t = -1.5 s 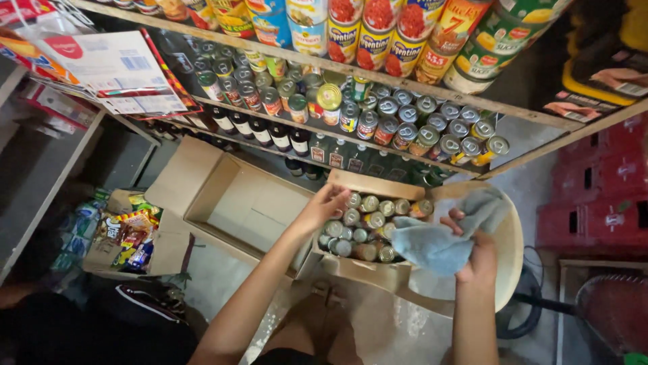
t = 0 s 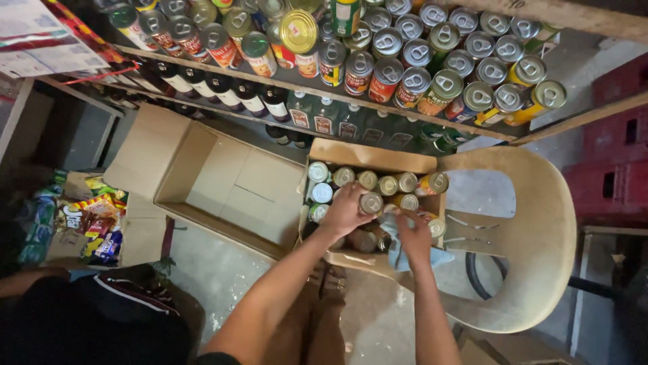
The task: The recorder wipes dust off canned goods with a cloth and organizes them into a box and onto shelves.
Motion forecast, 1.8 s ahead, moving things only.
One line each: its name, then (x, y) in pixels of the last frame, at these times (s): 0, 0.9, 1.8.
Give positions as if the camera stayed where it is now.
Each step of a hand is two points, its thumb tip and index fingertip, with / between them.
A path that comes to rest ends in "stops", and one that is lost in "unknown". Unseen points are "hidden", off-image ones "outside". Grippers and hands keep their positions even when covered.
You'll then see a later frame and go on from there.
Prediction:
light blue cloth: (410, 246) (418, 314) (459, 310)
small yellow-labeled can: (370, 205) (406, 226) (397, 310)
left hand: (375, 216)/(366, 187) (385, 208)/(400, 189) (389, 259)/(411, 244)
right hand: (398, 214)/(399, 211) (405, 325)/(413, 295) (441, 322)/(451, 291)

